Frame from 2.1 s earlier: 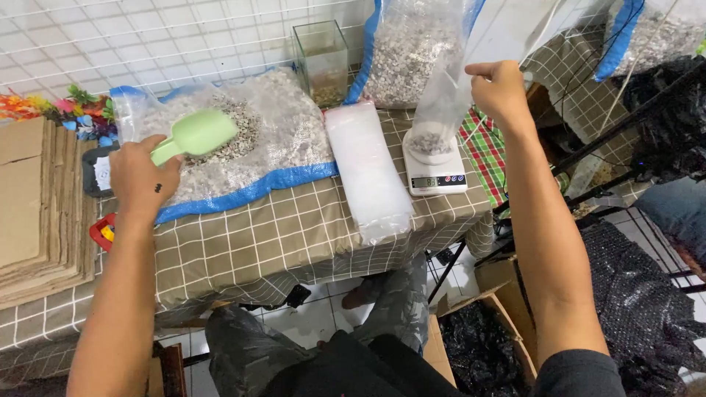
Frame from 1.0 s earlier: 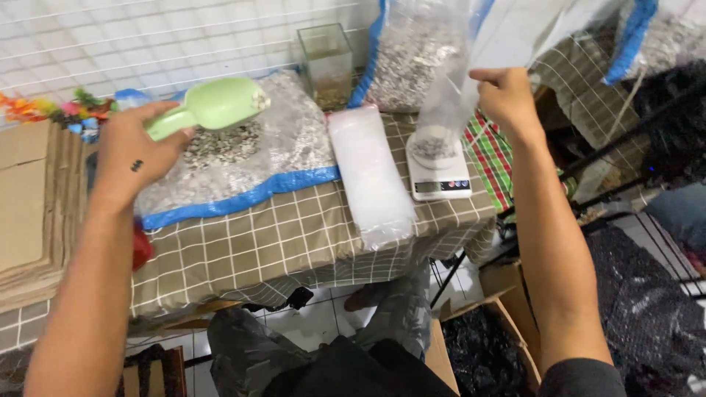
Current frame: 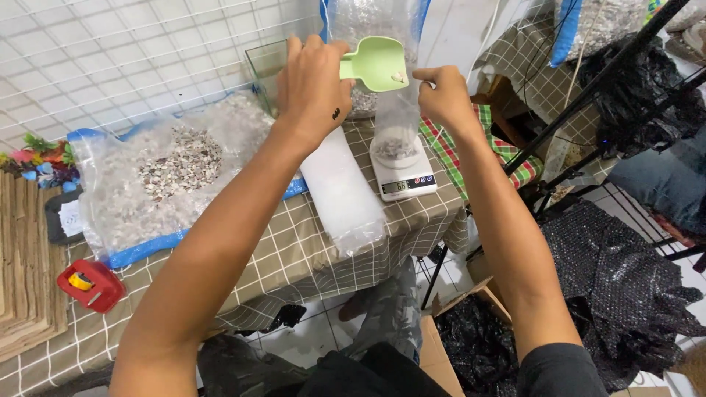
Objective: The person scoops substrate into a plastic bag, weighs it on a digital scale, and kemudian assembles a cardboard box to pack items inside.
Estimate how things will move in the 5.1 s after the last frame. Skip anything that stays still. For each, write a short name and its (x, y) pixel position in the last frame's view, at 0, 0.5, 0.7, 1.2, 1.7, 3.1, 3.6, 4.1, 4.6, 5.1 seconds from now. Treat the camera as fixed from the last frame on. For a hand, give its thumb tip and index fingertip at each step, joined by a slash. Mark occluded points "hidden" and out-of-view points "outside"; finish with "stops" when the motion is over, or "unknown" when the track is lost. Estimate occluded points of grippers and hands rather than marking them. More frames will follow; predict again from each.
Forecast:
light green plastic scoop: (376, 63) (378, 63) (378, 61) (377, 60) (384, 64) (381, 59) (372, 56) (400, 51) (169, 132) (180, 164)
small clear plastic bag with gravel: (396, 124) (397, 124) (397, 124) (397, 122) (397, 124) (397, 123) (398, 121) (399, 120) (394, 118) (383, 81)
left hand: (349, 83)/(346, 51) (352, 83)/(344, 50) (350, 82)/(344, 46) (347, 81)/(345, 43) (356, 84)/(356, 48) (355, 83)/(351, 40) (342, 80)/(338, 43) (380, 66)/(379, 45) (157, 166)/(135, 152) (187, 194)/(137, 170)
right hand: (429, 88)/(414, 72) (428, 87)/(411, 72) (424, 87)/(408, 68) (423, 82)/(407, 68) (424, 86)/(411, 70) (424, 81)/(409, 69) (424, 87)/(411, 71) (429, 83)/(420, 70) (399, 114)/(442, 62) (386, 65)/(378, 77)

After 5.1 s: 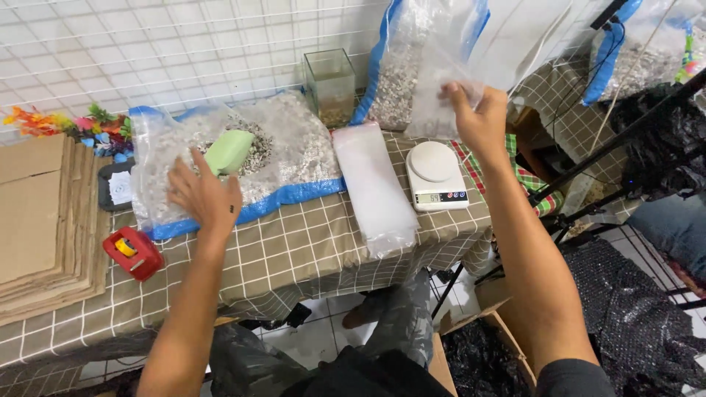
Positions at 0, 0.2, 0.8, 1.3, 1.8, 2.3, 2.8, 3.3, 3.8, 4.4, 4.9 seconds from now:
small clear plastic bag with gravel: (443, 97) (381, 100) (250, 176) (251, 169) (251, 169) (236, 157) (279, 135) (374, 137) (474, 124) (448, 137) (443, 134)
left hand: (233, 179)/(193, 151) (311, 181)/(273, 136) (254, 183)/(243, 197) (254, 166)/(248, 183) (232, 146)/(237, 163) (221, 142)/(221, 154) (256, 131)/(270, 166) (352, 138)/(376, 140) (301, 197)/(298, 189) (308, 206)/(312, 204) (307, 207)/(312, 206)
right hand: (446, 83)/(437, 92) (386, 76)/(381, 93) (252, 159)/(285, 171) (266, 166)/(279, 182) (257, 150)/(268, 166) (250, 140)/(256, 152) (279, 118)/(276, 120) (415, 82)/(408, 90) (511, 68)/(497, 85) (478, 92)/(467, 108) (473, 104)/(484, 91)

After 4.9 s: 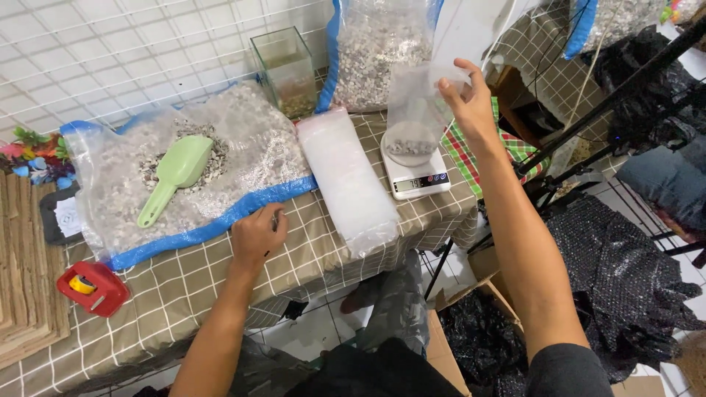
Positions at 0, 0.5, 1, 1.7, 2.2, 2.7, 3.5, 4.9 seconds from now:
light green plastic scoop: (182, 164) (182, 164) (182, 159) (170, 161) (167, 163) (187, 161) stops
left hand: (279, 211)/(284, 208) (280, 213)/(285, 210) (175, 186)/(144, 172) (150, 191)/(137, 165) (150, 187)/(142, 165) (168, 186)/(166, 160) (180, 191)/(170, 164) (171, 200)/(175, 162)
right hand: (442, 81)/(454, 62) (429, 81)/(442, 57) (432, 70)/(434, 67) (424, 79)/(431, 76) stops

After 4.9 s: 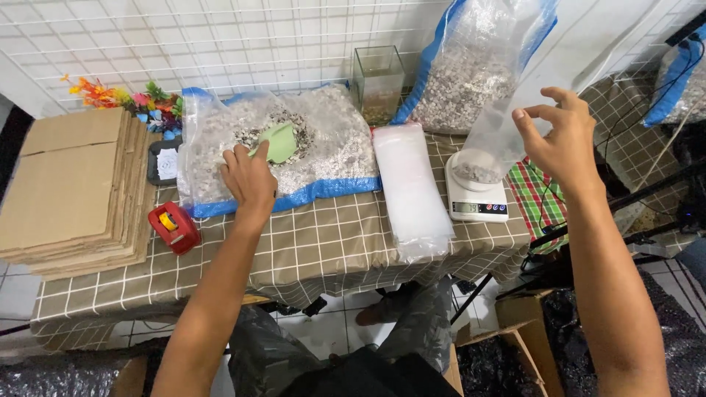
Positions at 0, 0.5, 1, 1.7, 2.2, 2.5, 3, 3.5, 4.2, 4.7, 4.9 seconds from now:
light green plastic scoop: (278, 143) (273, 147) (268, 149) (254, 138) (238, 154) (240, 159) (275, 151) (250, 156) (261, 138) (273, 140) (273, 140)
left hand: (253, 173)/(265, 140) (253, 171)/(253, 147) (245, 174)/(242, 147) (234, 179)/(223, 149) (222, 190)/(211, 165) (225, 194)/(210, 172) (257, 183)/(247, 160) (234, 188)/(225, 167) (242, 163)/(235, 142) (252, 165)/(227, 139) (250, 174)/(225, 150)
right hand: (517, 114)/(520, 114) (515, 113)/(518, 114) (510, 112)/(513, 112) (286, 121)/(293, 121) (265, 140)/(270, 141) (268, 132)/(270, 141) (310, 98)/(301, 100) (349, 86)/(341, 100) (535, 92)/(531, 92) (518, 170)/(546, 108) (515, 159)/(537, 118)

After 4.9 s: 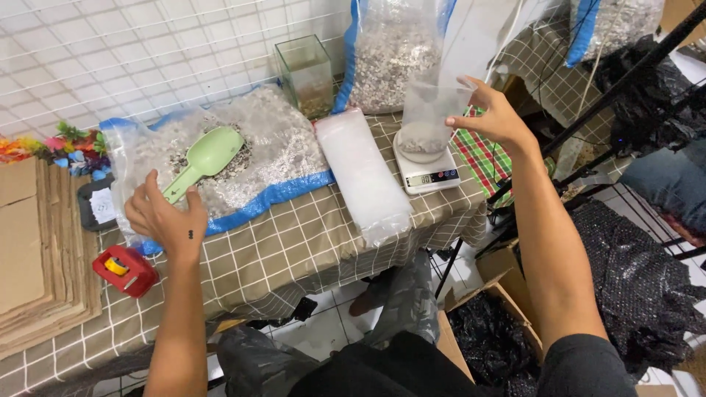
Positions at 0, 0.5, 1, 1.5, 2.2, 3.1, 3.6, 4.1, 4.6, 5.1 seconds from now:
small clear plastic bag with gravel: (430, 118) (431, 117) (358, 118) (255, 203) (269, 266) (283, 240) (270, 229) (284, 220) (284, 230) (280, 230)
left hand: (191, 193)/(157, 174) (198, 208)/(166, 186) (272, 239)/(230, 187) (275, 272)/(281, 266) (220, 298)/(226, 304) (259, 256)/(234, 235) (272, 260)/(262, 240) (280, 249)/(273, 217) (274, 252)/(252, 218) (270, 253)/(264, 232)
right hand: (446, 120)/(459, 76) (449, 108)/(455, 83) (383, 60)/(366, 72) (256, 153)/(243, 149) (290, 266)/(292, 270) (296, 224)/(307, 217) (280, 247)/(269, 230) (284, 252)/(276, 219) (291, 253)/(283, 232) (292, 249)/(285, 229)

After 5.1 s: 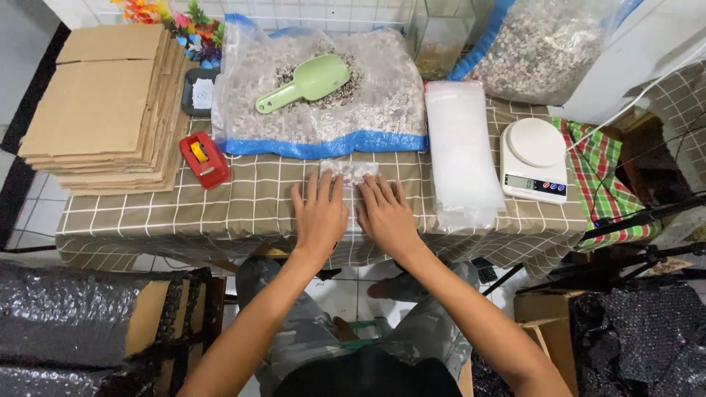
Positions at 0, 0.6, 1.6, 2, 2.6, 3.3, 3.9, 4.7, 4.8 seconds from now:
left hand: (337, 202)/(340, 178) (340, 207)/(342, 169) (344, 208)/(333, 165) (350, 236)/(334, 191) (332, 239)/(335, 232) (319, 150)/(321, 153) (326, 170)/(326, 158) (327, 174)/(326, 173) (325, 166)/(329, 165)
right hand: (360, 206)/(360, 184) (357, 210)/(365, 166) (363, 206)/(363, 174) (365, 211)/(367, 180) (375, 239)/(372, 233) (367, 150)/(370, 154) (371, 172)/(374, 167) (369, 176)/(371, 172) (373, 163)/(372, 160)

